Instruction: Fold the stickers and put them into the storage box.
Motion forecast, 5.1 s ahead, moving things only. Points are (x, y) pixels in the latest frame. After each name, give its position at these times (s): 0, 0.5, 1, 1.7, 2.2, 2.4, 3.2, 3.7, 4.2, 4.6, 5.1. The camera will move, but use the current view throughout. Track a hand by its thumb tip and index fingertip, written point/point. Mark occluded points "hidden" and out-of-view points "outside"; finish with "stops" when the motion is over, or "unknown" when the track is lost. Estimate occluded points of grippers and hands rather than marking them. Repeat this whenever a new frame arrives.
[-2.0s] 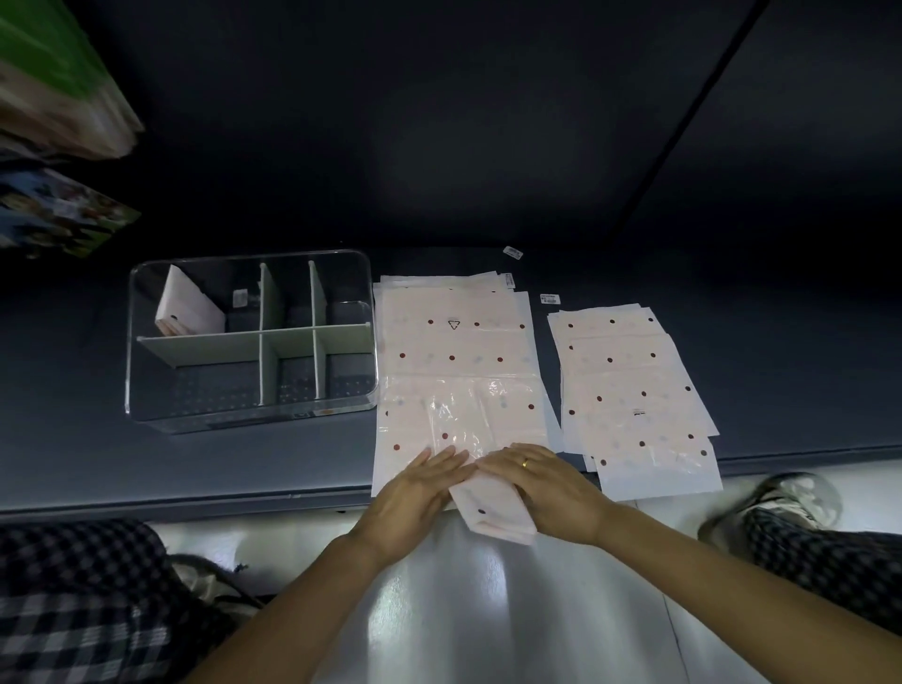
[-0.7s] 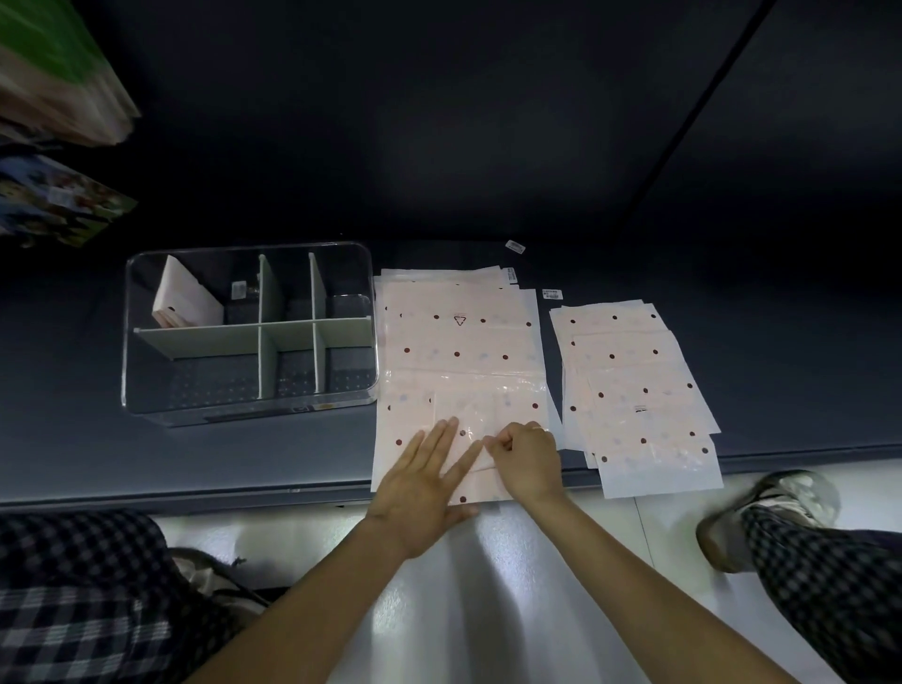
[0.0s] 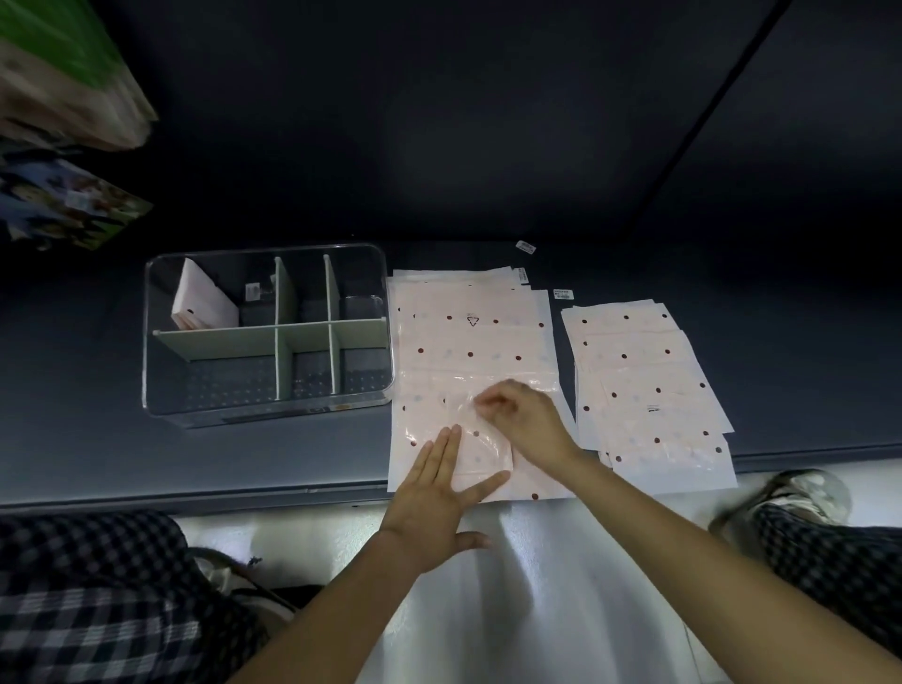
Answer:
pink polka-dot plastic bag: (479, 434) (481, 433) (419, 354) (217, 282) (174, 292) (178, 295) (195, 299) stops
pink polka-dot plastic bag: (475, 362) (475, 362) (475, 362) (475, 362) (475, 362) (475, 362) (479, 399) (486, 411) (510, 389) (497, 390) (493, 391)
left hand: (497, 534)/(510, 466) (472, 472)/(458, 420) (400, 362)/(404, 365) (172, 323)/(154, 305) (161, 329)/(146, 307) (177, 333)/(156, 309) (388, 433)/(389, 389) (397, 421)/(401, 394) (476, 390)/(474, 367) (486, 483)/(475, 428) (489, 480)/(479, 438)
right hand: (481, 408)/(474, 403) (497, 481)/(498, 474) (441, 331)/(436, 325) (228, 272)/(235, 275) (160, 293)/(183, 321) (183, 295)/(199, 322) (550, 528)/(531, 495) (548, 479)/(539, 484) (542, 341)/(539, 348) (544, 336)/(534, 344) (537, 338)/(534, 325)

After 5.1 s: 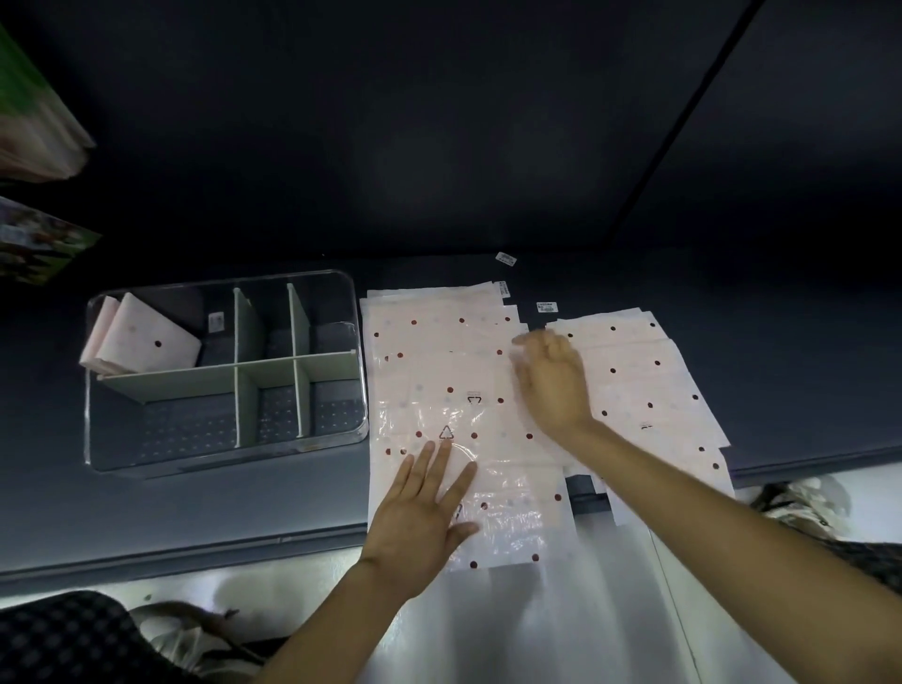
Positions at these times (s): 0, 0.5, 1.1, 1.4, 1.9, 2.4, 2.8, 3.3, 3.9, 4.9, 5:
pink polka-dot plastic bag: (476, 416) (483, 443) (477, 449) (475, 450) (456, 513) (447, 476) (454, 469) (445, 473) (460, 474) (479, 512) (477, 512)
left hand: (476, 517)/(464, 469) (464, 519)/(459, 453) (430, 517)/(415, 450) (431, 502)/(417, 448) (419, 517)/(410, 506) (407, 491)/(384, 509) (472, 521)/(445, 449) (471, 546)/(463, 466) (431, 564)/(438, 488) (455, 526)/(480, 496) (448, 526)/(477, 497)
right hand: (520, 359)/(517, 344) (532, 525)/(545, 454) (494, 470)/(492, 463) (533, 501)/(510, 484) (523, 493)/(511, 495) (486, 430)/(473, 434) (483, 427)/(471, 428) (453, 446)/(451, 418) (505, 488)/(517, 426) (514, 628)/(493, 513) (519, 595)/(502, 497)

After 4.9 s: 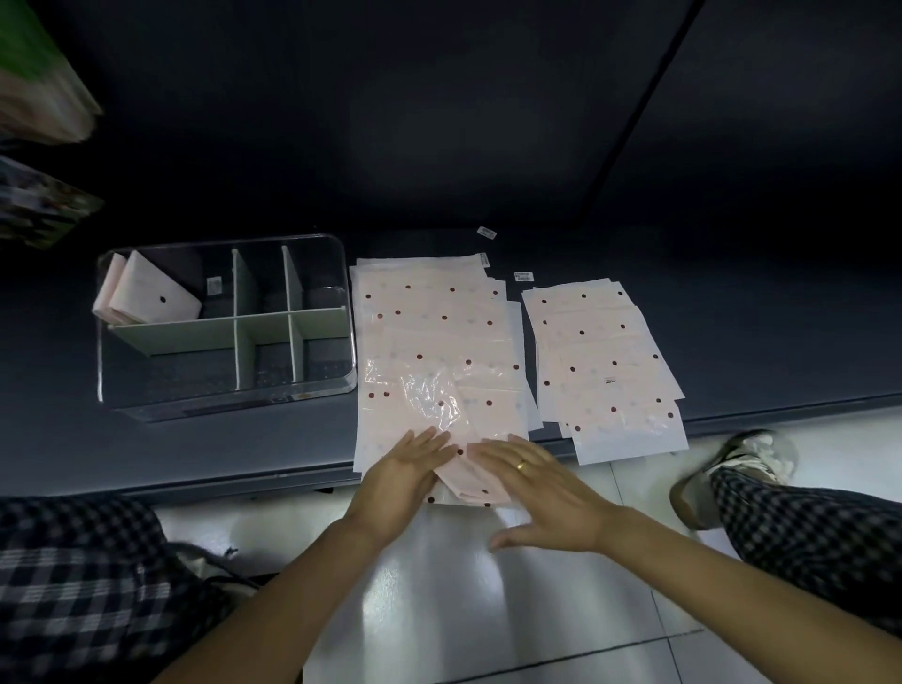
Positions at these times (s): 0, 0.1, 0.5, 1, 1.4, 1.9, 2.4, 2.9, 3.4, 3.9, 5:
pink polka-dot plastic bag: (454, 440) (453, 441) (447, 419) (435, 416) (433, 419) (435, 424) (440, 420) (444, 417) (366, 335) (203, 263) (188, 290)
left hand: (436, 463)/(458, 438) (429, 463)/(455, 438) (436, 452)/(436, 450) (421, 433)/(418, 445) (428, 440)/(410, 432) (439, 515)/(446, 439) (439, 504)/(445, 435) (423, 427)/(424, 407) (332, 325)/(342, 323) (139, 324)/(100, 309) (266, 333)/(263, 315)
right hand: (485, 541)/(468, 448) (491, 518)/(477, 436) (457, 438)/(465, 446) (451, 404)/(479, 423) (458, 401)/(464, 423) (437, 404)/(468, 424) (467, 464)/(457, 452) (464, 409)/(459, 408) (374, 296)/(368, 306) (191, 227)/(204, 239) (322, 331)/(319, 318)

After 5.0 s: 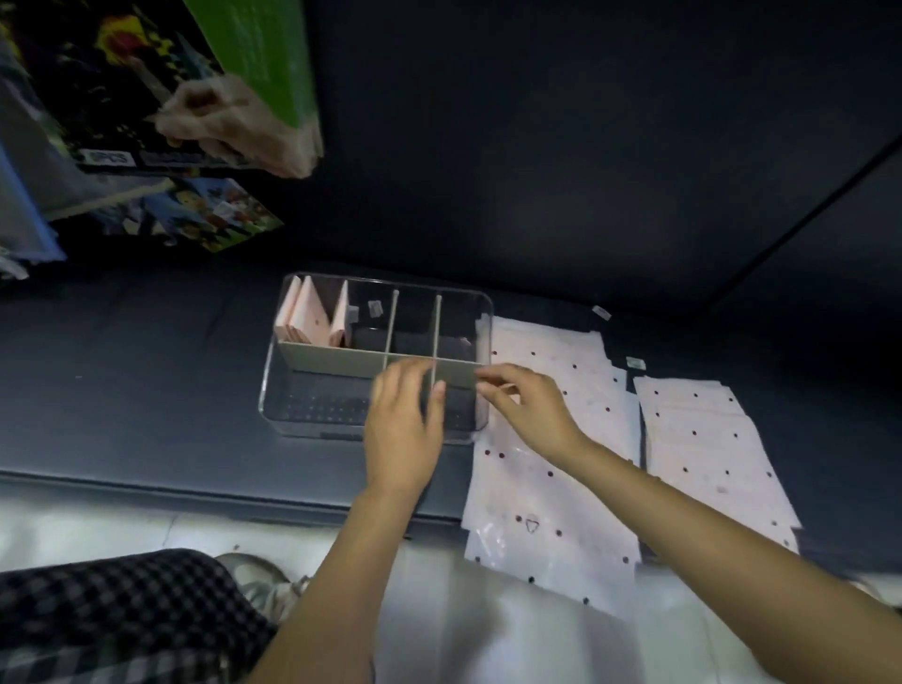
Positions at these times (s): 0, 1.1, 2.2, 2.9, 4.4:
pink polka-dot plastic bag: (552, 472) (598, 463) (561, 476) (557, 479) (547, 497)
left hand: (436, 382)/(433, 363) (563, 427)/(570, 399) (567, 538)/(568, 478) (527, 511)/(530, 464) (517, 474)/(487, 475)
right hand: (477, 387)/(471, 373) (634, 448)/(632, 448) (572, 540)/(576, 485) (583, 505)/(588, 500) (571, 465)/(572, 472)

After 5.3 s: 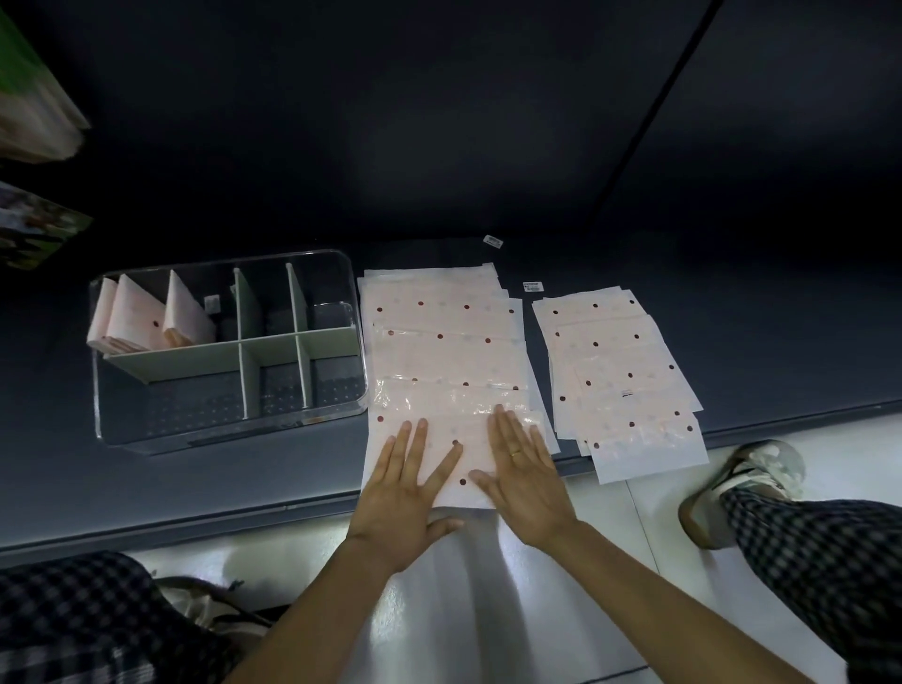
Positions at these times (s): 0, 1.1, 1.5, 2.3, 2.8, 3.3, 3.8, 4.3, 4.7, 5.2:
pink polka-dot plastic bag: (462, 444) (472, 446) (475, 459) (468, 431) (467, 426) (455, 428) (452, 427) (463, 429) (456, 423) (326, 314)
left hand: (467, 514)/(458, 439) (469, 521)/(466, 461) (428, 521)/(458, 477) (440, 449)/(434, 454) (474, 484)/(461, 447) (472, 518)/(478, 451) (465, 527)/(476, 458) (464, 511)/(469, 452) (444, 439)/(441, 415) (286, 303)/(289, 302)
right hand: (475, 471)/(496, 413) (495, 473)/(502, 468) (511, 478)/(521, 476) (485, 426)/(512, 449) (479, 423)/(506, 440) (478, 399)/(473, 395) (468, 381)/(459, 373) (482, 467)/(480, 461) (490, 400)/(484, 401) (346, 302)/(340, 302)

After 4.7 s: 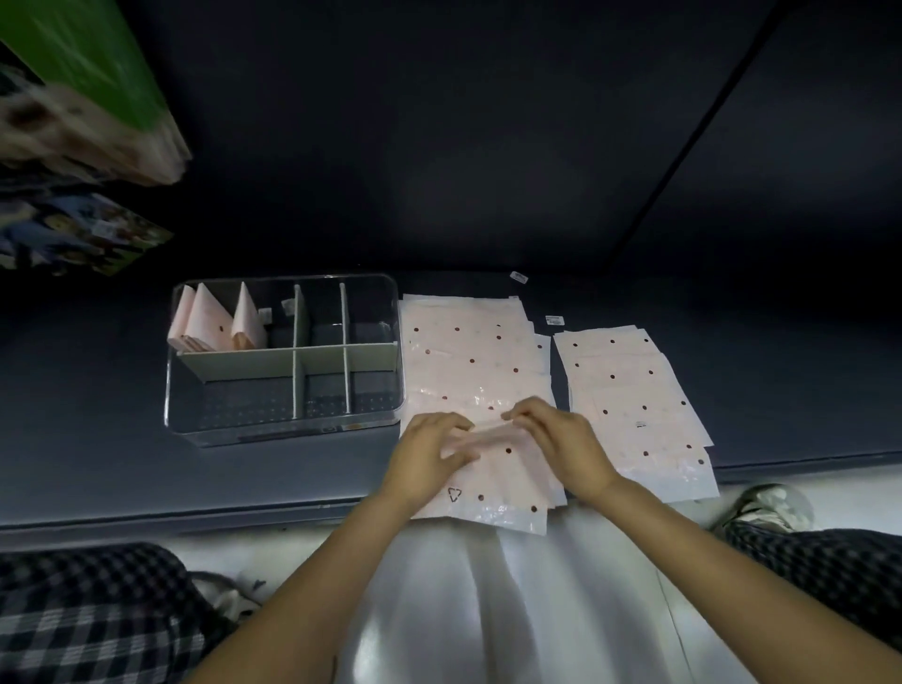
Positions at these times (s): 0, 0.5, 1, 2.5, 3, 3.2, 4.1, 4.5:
pink polka-dot plastic bag: (248, 320) (248, 320) (227, 317) (209, 316) stops
pink polka-dot plastic bag: (486, 436) (384, 327) (250, 298) (244, 322) stops
pink polka-dot plastic bag: (476, 395) (476, 395) (476, 395) (478, 427) (521, 420) (515, 427) (505, 443) (493, 444)
left hand: (475, 451)/(472, 428) (349, 316)/(351, 315) (216, 341)/(209, 326) (453, 535)/(456, 476) (481, 412)/(485, 386) (498, 472)/(498, 422) (461, 507)/(466, 451) (455, 498)/(458, 450)
right hand: (519, 417)/(512, 418) (402, 319)/(395, 318) (276, 293)/(278, 302) (529, 500)/(514, 498) (560, 389)/(555, 392) (551, 379)/(547, 380) (550, 515)/(558, 473) (514, 492)/(514, 476)

